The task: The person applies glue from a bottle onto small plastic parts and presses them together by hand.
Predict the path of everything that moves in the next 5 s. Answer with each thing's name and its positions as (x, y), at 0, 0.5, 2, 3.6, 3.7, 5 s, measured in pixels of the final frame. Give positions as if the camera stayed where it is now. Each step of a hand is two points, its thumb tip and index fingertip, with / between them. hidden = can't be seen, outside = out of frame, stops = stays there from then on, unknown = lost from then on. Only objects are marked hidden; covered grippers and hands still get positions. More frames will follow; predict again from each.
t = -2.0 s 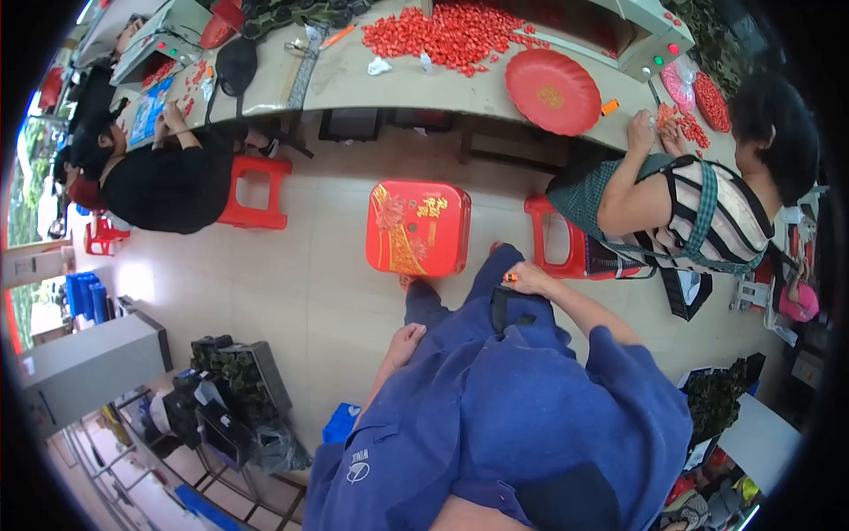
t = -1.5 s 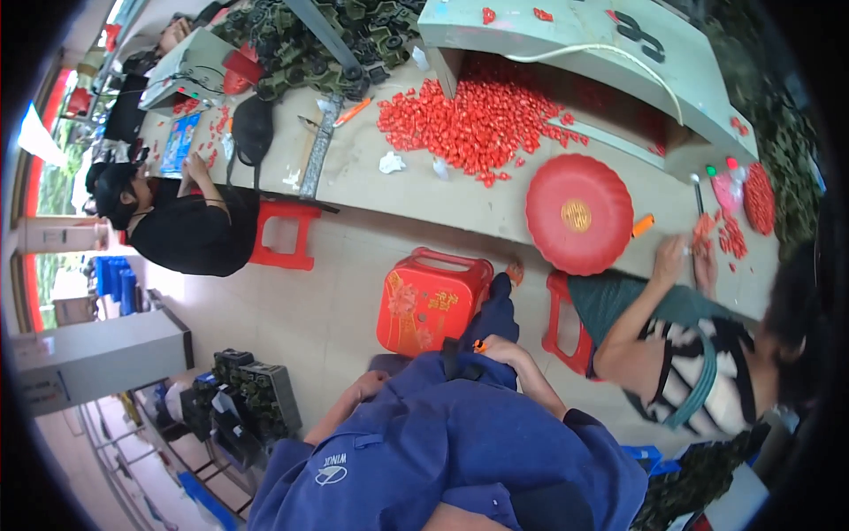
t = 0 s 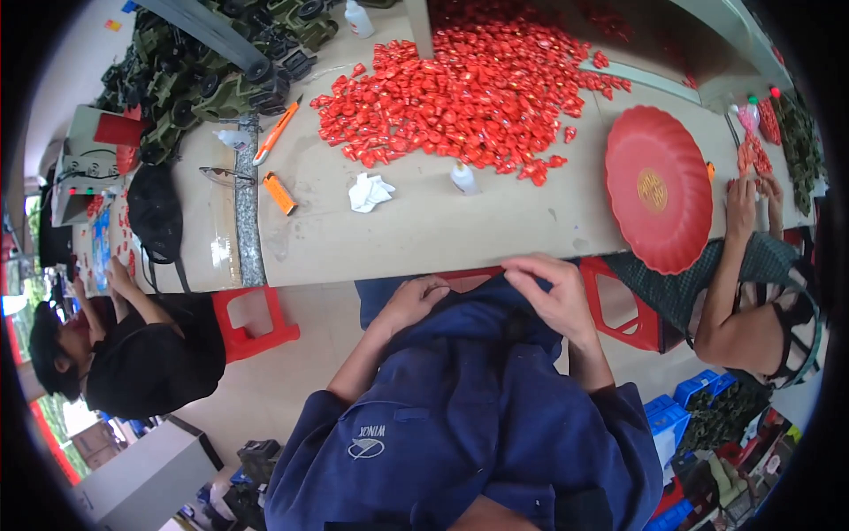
glue bottle with yellow nozzle: (463, 178) (469, 178) (525, 232) (537, 234) (536, 236) (524, 264)
left hand: (444, 289)/(445, 285) (391, 264)/(394, 253) (412, 199)/(411, 178) (538, 127)/(544, 118) (538, 126)/(544, 118) (440, 252)/(449, 230)
right hand: (512, 277)/(506, 258) (456, 188)/(476, 156) (510, 240)/(519, 216) (515, 240)/(529, 214) (514, 240)/(528, 214) (508, 274)/(518, 242)

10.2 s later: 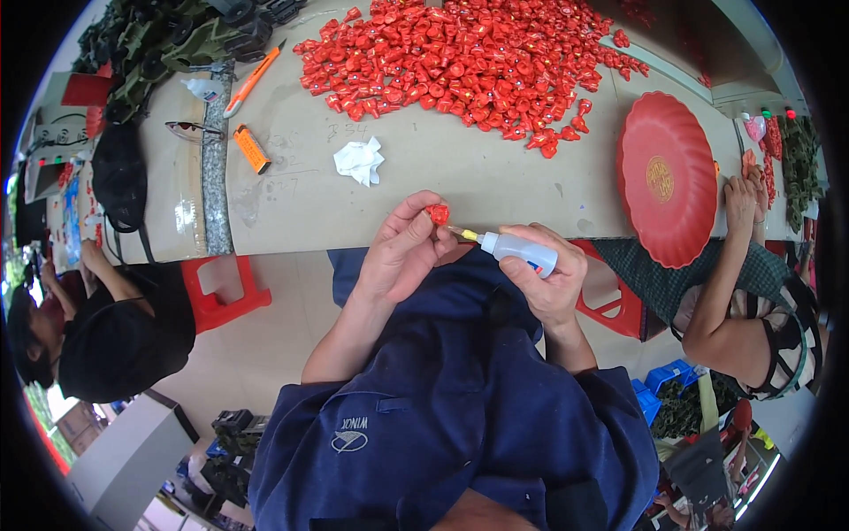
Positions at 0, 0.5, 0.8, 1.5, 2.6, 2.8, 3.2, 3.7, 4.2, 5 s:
glue bottle with yellow nozzle: (520, 252) (502, 193) (447, 146) (432, 141) stops
small red plastic part: (436, 214) (427, 225) (423, 226) (424, 223) (442, 222) (459, 225) (463, 228) (465, 231) (473, 244) (476, 249)
small red plastic part: hidden hidden hidden hidden (558, 98) (529, 179) (512, 211) (489, 231) (485, 245) (488, 249)
left hand: (421, 217)/(435, 198) (412, 230)/(421, 212) (406, 236)/(414, 213) (409, 224)/(417, 208) (428, 223)/(438, 209) (441, 224)/(454, 211) (446, 230)/(458, 217) (446, 230)/(462, 217) (456, 238)/(473, 228) (468, 256)/(475, 237)
right hand: (498, 262)/(509, 226) (487, 204)/(500, 172) (444, 160)/(457, 131) (590, 62)/(590, 56) (554, 109)/(556, 93) (522, 193)/(522, 165) (522, 217)/(512, 200) (497, 238)/(495, 224) (499, 249)/(493, 234) (495, 259)/(495, 236)

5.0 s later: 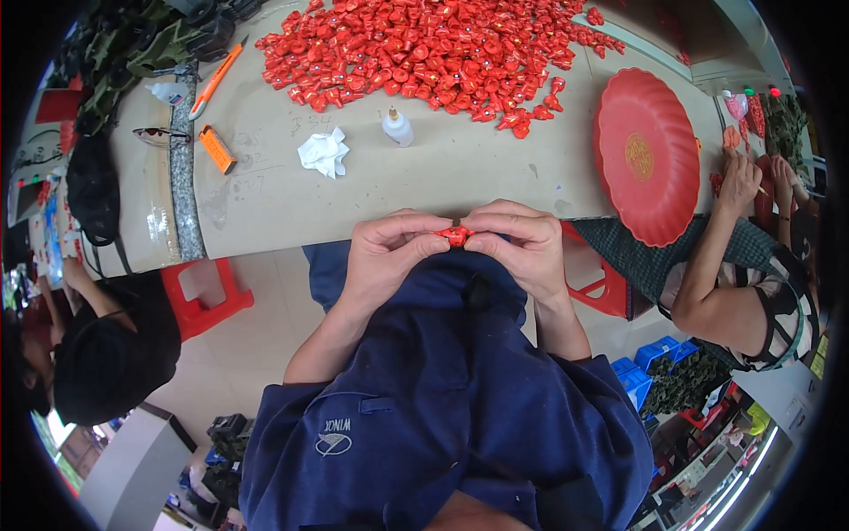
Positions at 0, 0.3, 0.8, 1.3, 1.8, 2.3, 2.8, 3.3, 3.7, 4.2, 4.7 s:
glue bottle with yellow nozzle: (397, 127) (397, 127) (397, 127) (397, 127) (397, 127) (397, 127) (397, 127) (397, 127) (402, 126) (517, 215) (515, 236)
small red plastic part: (450, 236) (451, 238) (447, 246) (447, 244) (447, 243) (450, 239) (594, 167) (604, 167) (611, 168) stops
small red plastic part: (462, 235) (463, 235) (458, 243) (456, 243) (457, 241) (460, 238) (602, 179) (608, 167) (612, 159) stops
small red plastic part: hidden hidden hidden hidden hidden hidden hidden (324, 94) (361, 204) (422, 205) (422, 215)
right hand: (470, 245)/(468, 222) (467, 243)/(469, 228) (461, 252)/(464, 237) (457, 249)/(463, 235) (461, 250)/(465, 234) (465, 247)/(468, 232) (610, 188)/(619, 179) (602, 169)/(612, 156) (405, 153)/(417, 110) (502, 229)/(508, 190) (489, 252)/(498, 213)

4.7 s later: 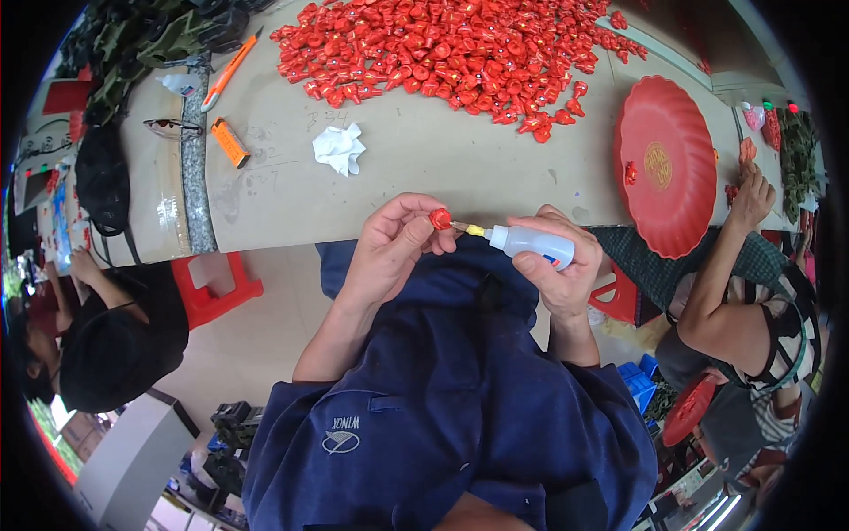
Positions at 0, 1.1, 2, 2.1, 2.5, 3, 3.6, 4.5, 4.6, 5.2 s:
glue bottle with yellow nozzle: (533, 246) (528, 244) (523, 239) (524, 239) (526, 235) (522, 237) (448, 131) (417, 122) stops
small red plastic part: (439, 218) (435, 213) (431, 212) (432, 212) (436, 216) (428, 218) stops
right hand: (506, 259)/(517, 219) (503, 256)/(510, 221) (504, 248)/(508, 214) (503, 248)/(510, 213) (502, 246)/(511, 209) (500, 248)/(509, 210) (443, 148)/(452, 116) (545, 6)/outside (544, 2)/outside (558, 30)/(550, 19)

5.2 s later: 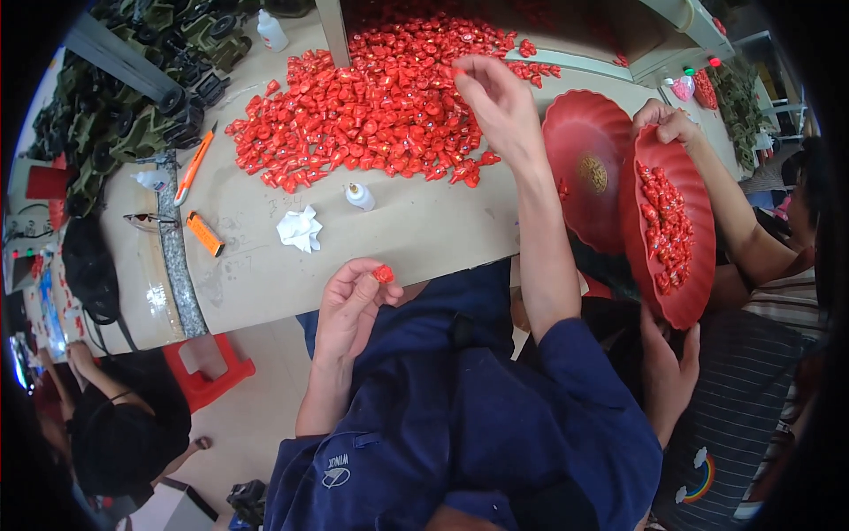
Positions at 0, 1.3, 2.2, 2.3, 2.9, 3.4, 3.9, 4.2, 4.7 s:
small red plastic part: (382, 273) (411, 252) (407, 250) (406, 249) (403, 246) (404, 247) (407, 248) (409, 244) hidden
small red plastic part: (459, 72) (423, 249) (417, 246) (416, 245) (412, 242) (415, 244) (417, 245) (426, 244) hidden
left hand: (370, 275)/(382, 265) (397, 252)/(403, 238) (396, 252)/(398, 237) (396, 250)/(398, 237) (392, 249)/(394, 236) (394, 249)/(396, 236) (396, 250)/(398, 237) (403, 246)/(408, 228) (303, 225)/(350, 233)
right hand: (465, 79)/(458, 70) (434, 244)/(421, 232) (424, 249)/(419, 236) (422, 248)/(419, 235) (419, 245)/(416, 232) (422, 245)/(418, 234) (424, 248)/(420, 235) (437, 245)/(434, 232) (578, 190)/(583, 181)

